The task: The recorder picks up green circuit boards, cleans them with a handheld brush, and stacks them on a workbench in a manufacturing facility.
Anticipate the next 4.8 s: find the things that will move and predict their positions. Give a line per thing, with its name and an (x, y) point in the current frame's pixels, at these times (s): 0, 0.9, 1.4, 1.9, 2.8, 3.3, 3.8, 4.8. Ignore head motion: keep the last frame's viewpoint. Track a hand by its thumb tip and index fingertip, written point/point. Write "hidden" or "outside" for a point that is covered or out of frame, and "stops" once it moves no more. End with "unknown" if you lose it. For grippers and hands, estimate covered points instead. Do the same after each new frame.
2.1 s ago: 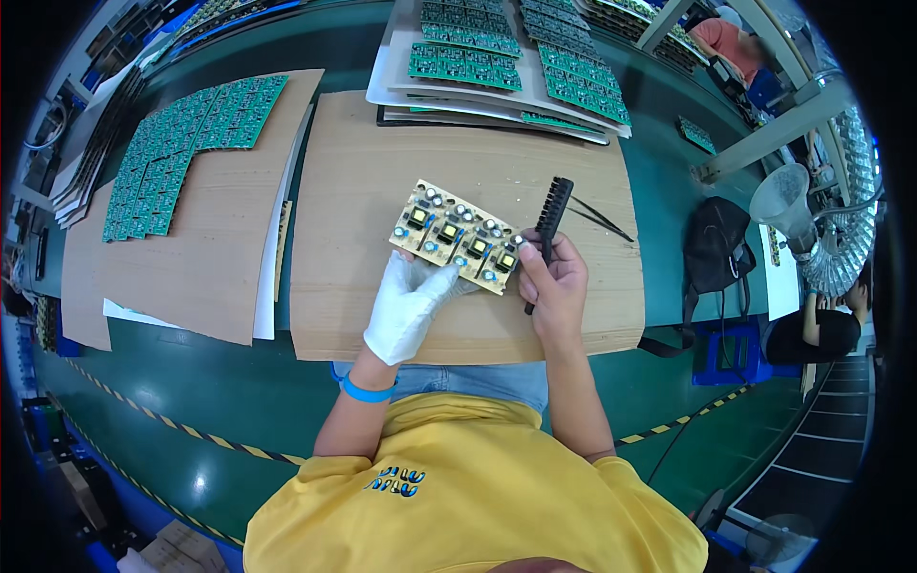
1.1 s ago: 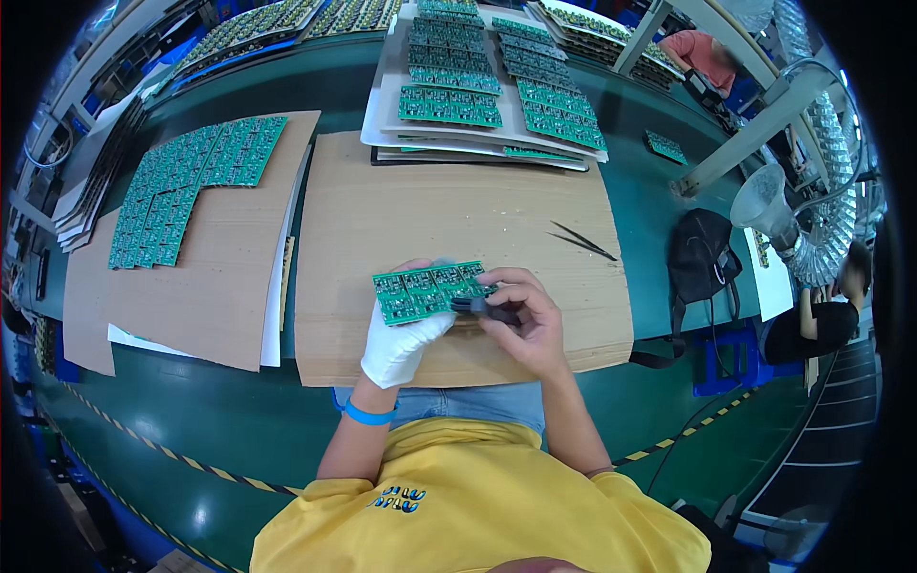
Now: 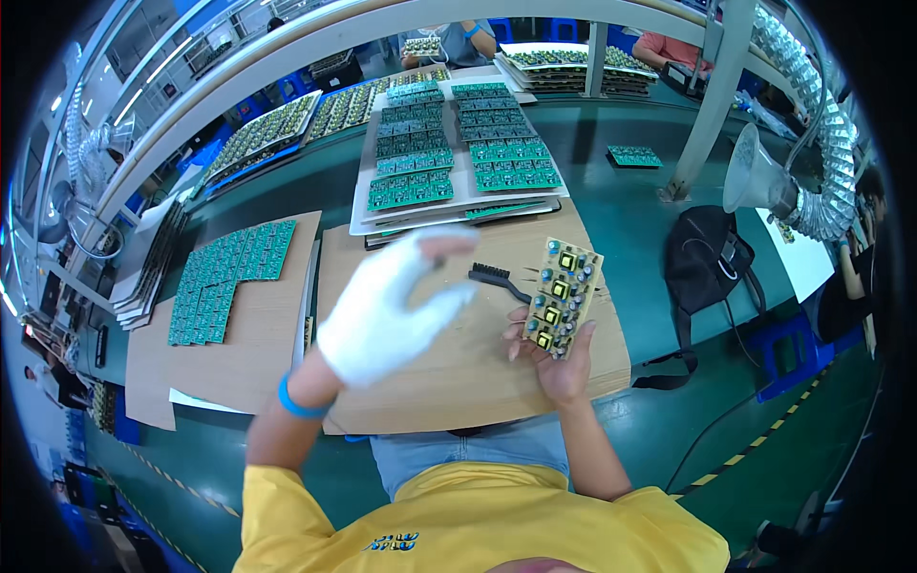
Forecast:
black handheld brush: (507, 285) (507, 285) (507, 285) (507, 285) (507, 285) (507, 285) (507, 285) (446, 371)
green circuit board: (562, 297) (548, 302) (552, 302) (523, 191) (510, 178) stops
green circuit board: (633, 156) (633, 156) (633, 156) (633, 156) (592, 159) (620, 145) (402, 364) (413, 351)
green circuit board: (517, 178) (525, 160) (523, 152) (507, 155) stops
left hand: (464, 295)/(470, 246) (542, 186)/(541, 143) (536, 170)/(530, 131) (438, 375)/(439, 345) (421, 378)/(414, 350) (395, 461)/(371, 431) (449, 396)/(402, 334) (452, 380)/(408, 334)
right hand: (596, 318)/(531, 299) (576, 319)/(524, 309) (577, 320)/(527, 309) (550, 209)/(546, 175) (576, 165)/(610, 147) (614, 142)/(632, 130) (477, 347)/(500, 300) (515, 351)/(487, 325)

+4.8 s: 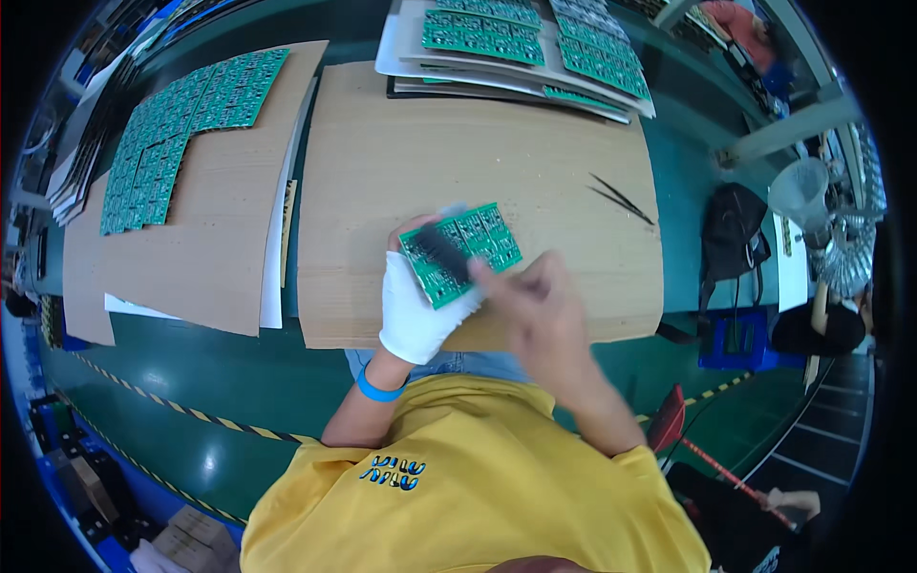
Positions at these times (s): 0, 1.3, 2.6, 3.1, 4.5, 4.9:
black handheld brush: (473, 275) (572, 237) stops
green circuit board: (460, 254) (446, 262) (484, 227) (507, 221) (514, 176) (483, 43)
left hand: (494, 294)/(439, 222) (471, 321)/(417, 217) (447, 272)/(451, 240) (482, 50)/(477, 9) (415, 25)/(406, 14) (411, 31)/(419, 24)
right hand: (561, 266)/(538, 229) (522, 279)/(532, 229) (563, 225)/(531, 231) (566, 249)/(547, 246) (562, 212)/(545, 179) (507, 70)/(498, 45)

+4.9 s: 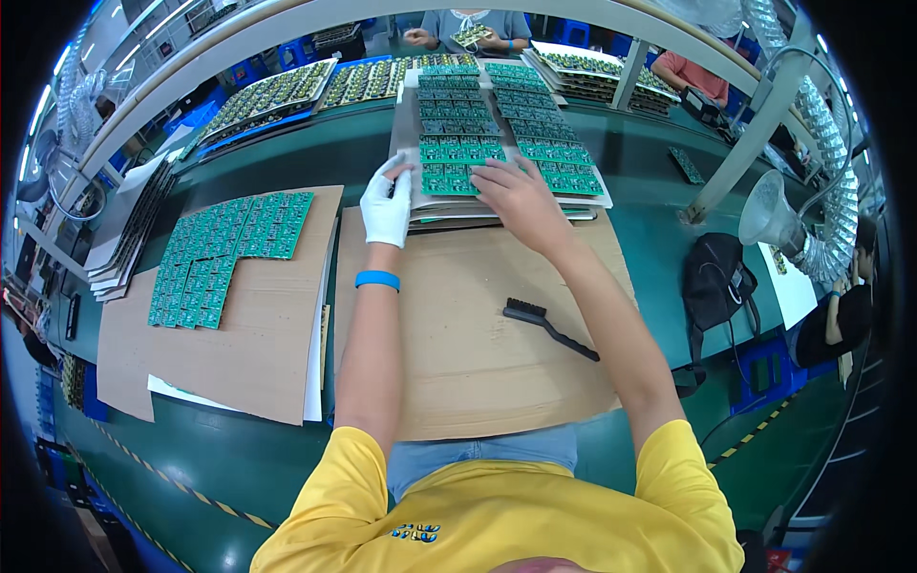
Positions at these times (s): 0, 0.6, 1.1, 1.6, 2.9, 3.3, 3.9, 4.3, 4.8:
left hand: (406, 174)/(411, 166) (393, 171)/(398, 164) (386, 171)/(392, 163) (388, 171)/(395, 163) stops
right hand: (482, 200)/(473, 180) outside outside outside outside outside outside outside outside

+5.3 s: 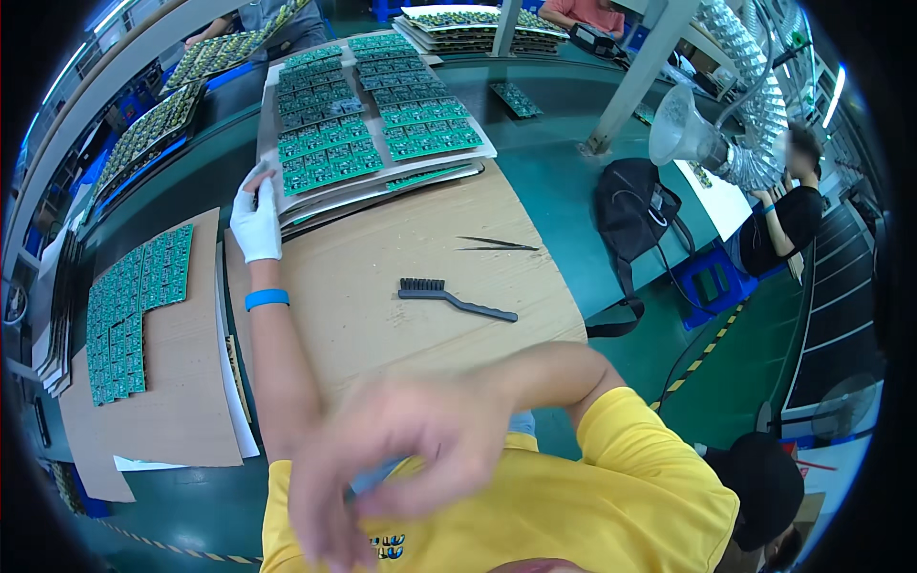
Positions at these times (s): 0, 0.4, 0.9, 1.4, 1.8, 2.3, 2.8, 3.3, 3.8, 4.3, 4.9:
green circuit board: (516, 100) (505, 99) (510, 97) (521, 134) (535, 126) (532, 127) (526, 127) (531, 130) (523, 134) stops
brown cardboard sheet: (89, 447) (89, 447) (89, 447) (89, 447) (86, 451) (97, 455) hidden (52, 438) (90, 256) (126, 151) (144, 150)
left hand: (264, 180)/(269, 171) (270, 180)/(273, 173) (275, 180)/(277, 173) (267, 175)/(262, 171) (106, 468)/(106, 472) (122, 492)/(122, 491) unknown
right hand: (378, 540)/(340, 552) (515, 94)/(526, 85) (514, 107)/(525, 97) (532, 149)/(535, 134) (544, 145)/(545, 133) (543, 142)/(545, 131) (543, 144)/(544, 134) (543, 146)/(541, 136) (534, 148)/(534, 136) stops

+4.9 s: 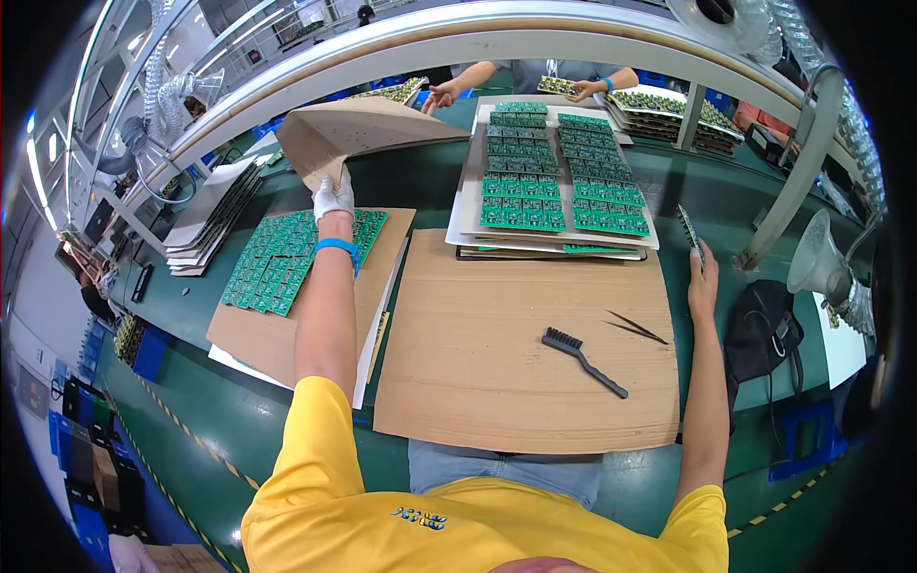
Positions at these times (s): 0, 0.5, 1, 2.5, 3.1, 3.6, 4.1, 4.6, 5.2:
black handheld brush: (583, 361) (583, 361) (583, 361) (528, 380) (533, 407) (612, 354) (599, 353) stops
green circuit board: (689, 232) (690, 231) (699, 231) (507, 367) (503, 374) (498, 368) (489, 369) (517, 367) (522, 354)
brown cardboard sheet: (355, 132) (363, 114) hidden hidden hidden hidden hidden hidden hidden
left hand: (319, 174)/(313, 167) (351, 161)/(352, 150) (433, 280)/(445, 269) (539, 401)/(500, 341) (537, 401)/(500, 349) (523, 412)/(492, 348) (507, 417)/(479, 345) (506, 382)/(507, 350) (502, 380)/(509, 356)
right hand: (696, 252)/(699, 241) (694, 249)/(699, 237) (704, 251)/(706, 239) (558, 387)/(536, 365) (602, 378)/(579, 353) (625, 371)/(618, 350) (602, 373)/(604, 354) (549, 387)/(559, 358) (581, 356)/(571, 355)

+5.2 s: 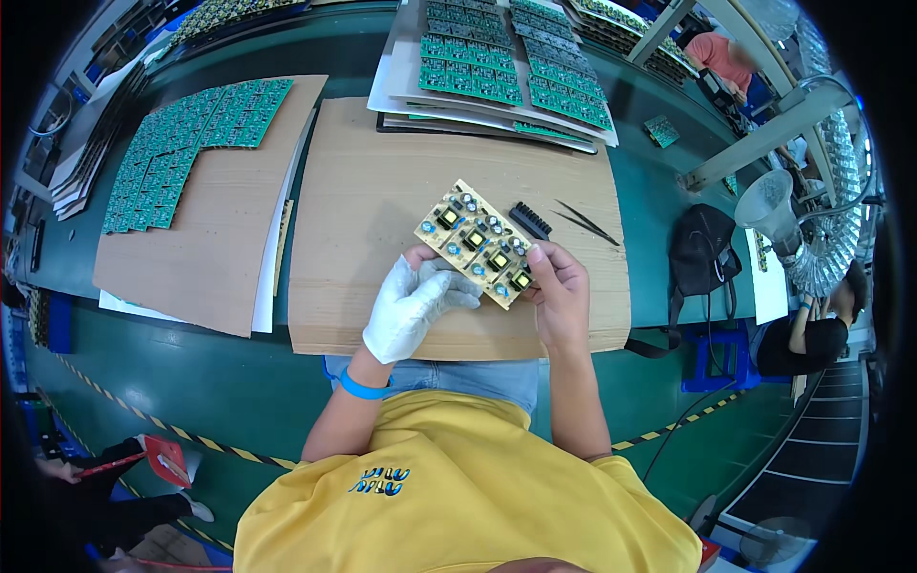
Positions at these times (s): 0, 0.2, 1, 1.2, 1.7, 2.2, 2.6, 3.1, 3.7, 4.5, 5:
black handheld brush: (542, 236) (542, 236) (542, 236) (542, 236) (542, 236) (542, 236) (542, 236) (542, 236) (542, 236) (546, 248) (470, 282)
green circuit board: (569, 105) (569, 105) (569, 105) (565, 107) (555, 86) (557, 73) (568, 82) stops
green circuit board: (477, 244) (475, 245) (660, 144) (652, 155) (638, 152) (640, 146) (567, 102) stops
green circuit board: (661, 132) (661, 132) (661, 132) (661, 132) (661, 132) (661, 132) (661, 132) (626, 117) (658, 145) (457, 255) (450, 263)
left hand: (444, 276)/(448, 245) (442, 274)/(447, 247) (602, 135)/(610, 100) (580, 125)/(590, 89) (574, 104)/(575, 71) (570, 79)/(568, 48) (556, 107)/(557, 87) (548, 114)/(543, 89) (585, 151)/(615, 96) (487, 287)/(440, 218) (484, 292)/(440, 230)
right hand: (535, 247)/(520, 246) (532, 250)/(520, 253) (663, 166)/(662, 143) (658, 164)/(656, 148) (645, 162)/(640, 146) (653, 160)/(643, 142) (577, 124)/(575, 98) (606, 122)/(618, 111) (674, 175)/(662, 152) (553, 260)/(553, 246) (519, 270)/(493, 239)

